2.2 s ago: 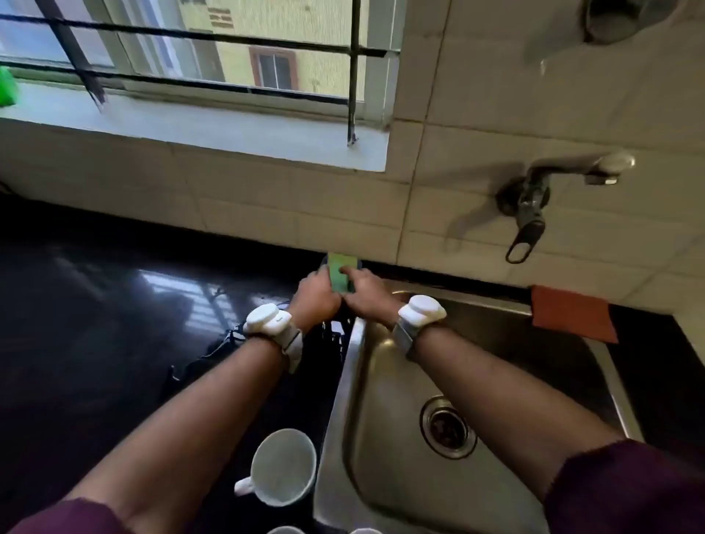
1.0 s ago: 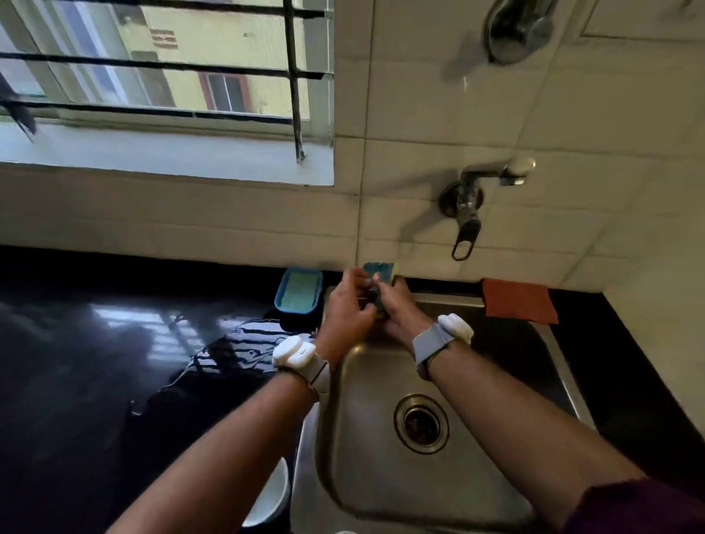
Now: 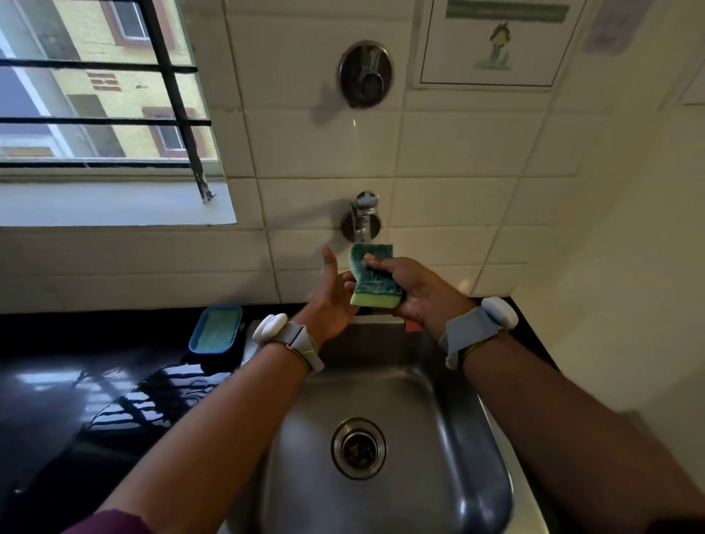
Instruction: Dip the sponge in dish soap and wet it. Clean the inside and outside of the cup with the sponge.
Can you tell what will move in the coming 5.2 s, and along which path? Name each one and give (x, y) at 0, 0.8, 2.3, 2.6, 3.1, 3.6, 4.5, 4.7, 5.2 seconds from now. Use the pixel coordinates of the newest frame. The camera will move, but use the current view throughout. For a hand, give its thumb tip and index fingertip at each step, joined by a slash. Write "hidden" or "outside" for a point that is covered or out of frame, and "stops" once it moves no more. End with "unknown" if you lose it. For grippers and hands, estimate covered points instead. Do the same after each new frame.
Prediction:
green and yellow sponge: (374, 276) (356, 259) (364, 299) (343, 317) (281, 332) (211, 311) (211, 326) (212, 316) (201, 405)
left hand: (327, 249)/(379, 274) (324, 250)/(371, 261) (311, 238)/(361, 268) (320, 275)/(335, 288) (265, 328)/(266, 326) (198, 349)/(201, 340) (195, 351)/(209, 339) (186, 354)/(198, 338) (173, 415)/(175, 400)
right hand: (361, 260)/(351, 266) (345, 237)/(335, 250) (350, 293)/(351, 293) (334, 318)/(334, 310) (278, 342)/(273, 318) (223, 313)/(214, 300) (221, 339)/(209, 323) (228, 328)/(212, 302) (201, 427)/(194, 428)

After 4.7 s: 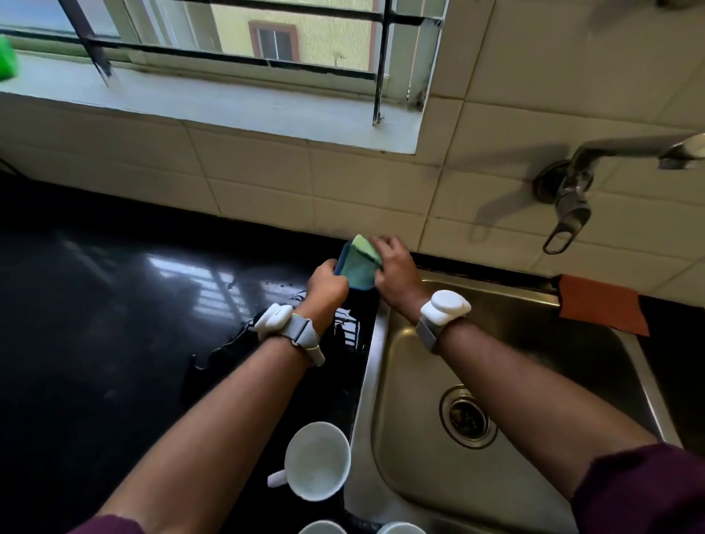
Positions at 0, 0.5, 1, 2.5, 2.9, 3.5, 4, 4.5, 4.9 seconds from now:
green and yellow sponge: (367, 251) (362, 340) (341, 407) (562, 391) (608, 337) (572, 367) (580, 378) (596, 375) hidden
white cup with rounded handle: (317, 460) (317, 460) (321, 458) (548, 350) (516, 338) (523, 340) (525, 352) (563, 357) (554, 348)
left hand: (338, 284)/(346, 270) (331, 341)/(330, 327) (320, 390)/(334, 383) (544, 321)/(517, 325) (505, 305)/(488, 315) (518, 304)/(507, 318) (521, 316)/(514, 328) (559, 319)/(547, 318) (527, 325)/(542, 349)
right hand: (383, 268)/(368, 236) (362, 362)/(352, 360) (331, 432)/(343, 429) (561, 356)/(546, 360) (616, 355)/(607, 302) (559, 379)/(545, 346) (561, 389)/(559, 360) (571, 355)/(556, 348) (565, 360)/(551, 365)

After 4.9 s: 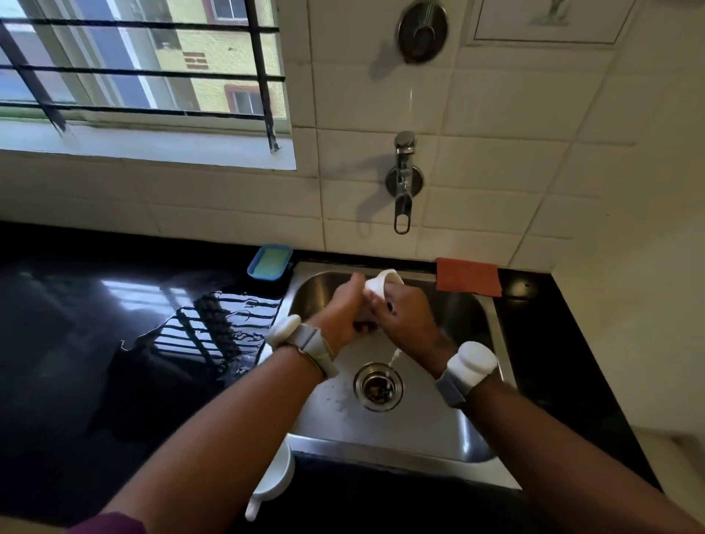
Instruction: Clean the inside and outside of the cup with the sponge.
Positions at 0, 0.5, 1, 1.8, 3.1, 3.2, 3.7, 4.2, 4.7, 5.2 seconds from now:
green and yellow sponge: hidden hidden hidden hidden (403, 280) (402, 278) (402, 286) (401, 296) (383, 270) (393, 264)
white cup with rounded handle: (381, 291) (391, 302) (392, 307) (396, 301) (380, 288) (376, 291) (384, 295) (380, 283) (368, 282) (366, 271)
left hand: (365, 277)/(378, 295) (389, 275)/(385, 282) (383, 277)/(386, 280) (370, 273)/(386, 288) (366, 275)/(383, 288) (368, 276)/(387, 292) (378, 257)/(381, 279) (366, 269)/(382, 293) (357, 263)/(386, 273) (352, 259)/(388, 265)
right hand: (368, 288)/(370, 299) (392, 269)/(388, 285) (396, 274)/(391, 290) (380, 288)/(378, 293) (414, 302)/(402, 271) (405, 291)/(400, 266) (388, 274)/(381, 283) (371, 299)/(378, 292) (384, 303)/(376, 274) (390, 298)/(391, 259)

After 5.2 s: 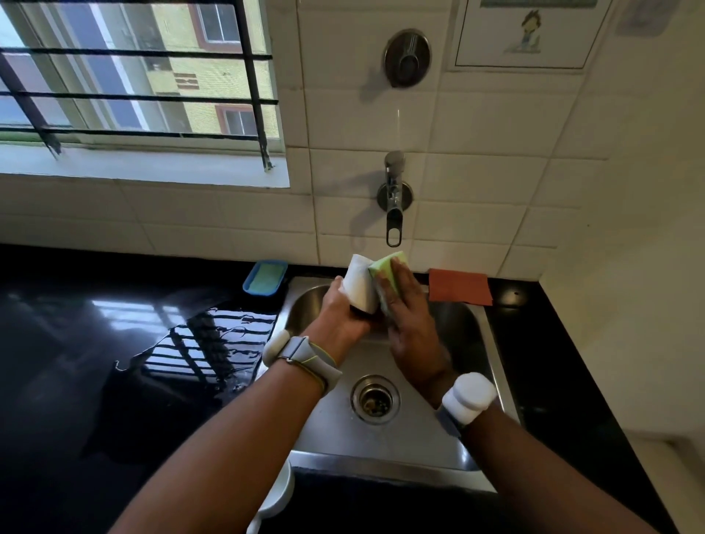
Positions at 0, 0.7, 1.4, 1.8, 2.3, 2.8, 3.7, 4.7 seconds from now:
green and yellow sponge: (387, 276) (398, 281) (406, 278) (418, 280) (400, 293) (412, 358) (430, 425) (326, 419)
white cup with rounded handle: (360, 284) (376, 287) (380, 291) (376, 301) (380, 319) (390, 330) (403, 421) (404, 428)
left hand: (347, 273)/(381, 278) (357, 256)/(395, 279) (377, 268)/(389, 282) (360, 293)/(367, 270) (374, 304)/(368, 280) (387, 328)/(377, 320) (389, 352)/(379, 355) (312, 374)/(315, 377)
right hand: (385, 309)/(384, 272) (395, 306)/(400, 260) (409, 295)/(406, 264) (414, 291)/(410, 262) (414, 314)/(396, 291) (398, 328)/(405, 342) (413, 410)/(418, 406) (308, 411)/(308, 403)

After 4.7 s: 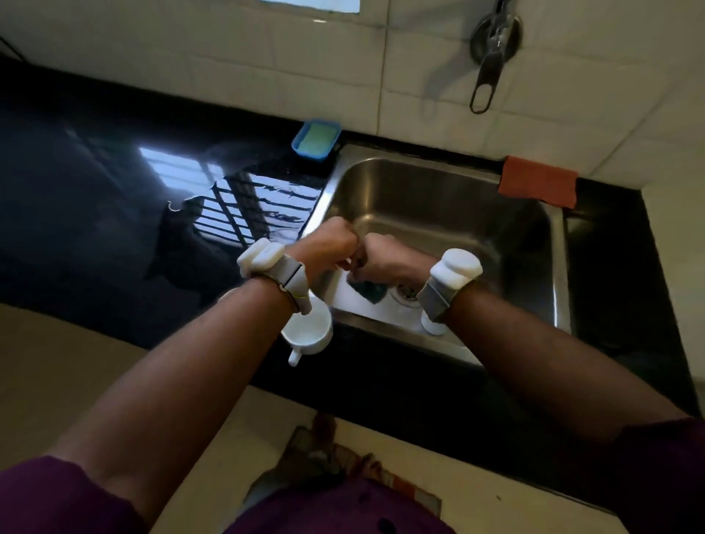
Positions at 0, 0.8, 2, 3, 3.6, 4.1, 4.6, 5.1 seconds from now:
green and yellow sponge: (368, 287) hidden (416, 207) (416, 212) (424, 210) (415, 206) (422, 170) (430, 192)
white cup with square handle: (308, 325) (307, 326) (386, 213) (397, 202) (405, 192) (391, 187) (408, 179) (423, 181)
left hand: (359, 242)/(361, 246) (315, 274)/(330, 275) (363, 188)/(397, 204) (385, 167)/(406, 197) (391, 162)/(416, 186) (370, 159)/(403, 181) (394, 150)/(430, 172) (403, 154)/(431, 178)
right hand: (351, 276)/(351, 269) (320, 298)/(326, 287) (427, 220)/(415, 188) (401, 218)/(400, 201) (421, 218)/(417, 198) (416, 225)/(411, 184) (428, 212)/(416, 180) (442, 221)/(426, 209)

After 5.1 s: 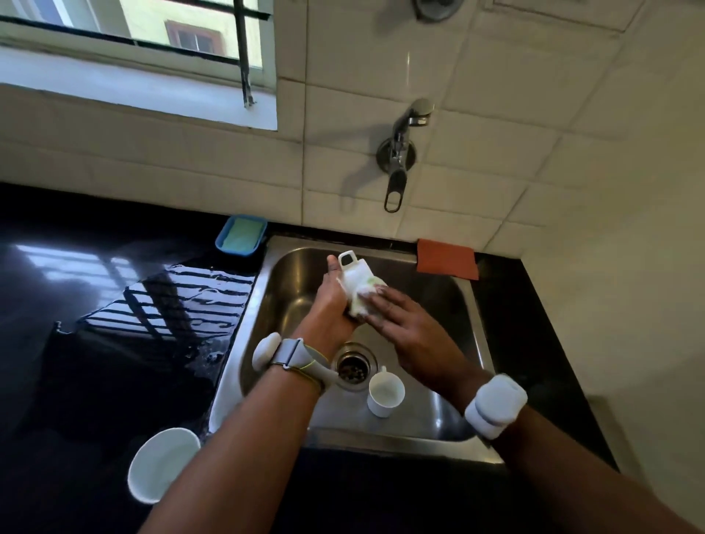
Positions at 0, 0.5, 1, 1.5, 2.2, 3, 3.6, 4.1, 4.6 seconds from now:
green and yellow sponge: (366, 295) (400, 283) (391, 286) (393, 283) (406, 290) (380, 311) (377, 297) (361, 291) (373, 280)
white cup with square handle: (358, 284) (382, 308) (372, 304) (366, 293) (383, 287) (367, 300) (355, 301) (345, 300) (357, 310)
left hand: (334, 255)/(362, 272) (348, 258)/(381, 299) (357, 278)/(378, 294) (348, 276)/(359, 287) (374, 266)/(376, 263) (348, 260)/(366, 281) (337, 266)/(363, 284) (321, 263)/(351, 289) (330, 266)/(355, 292)
right hand: (381, 323)/(364, 309) (390, 290)/(380, 267) (388, 292)/(383, 265) (384, 293)/(392, 261) (390, 292)/(388, 294) (378, 321)/(370, 314) (365, 301)/(363, 287) (363, 313)/(358, 289) (373, 292)/(361, 270)

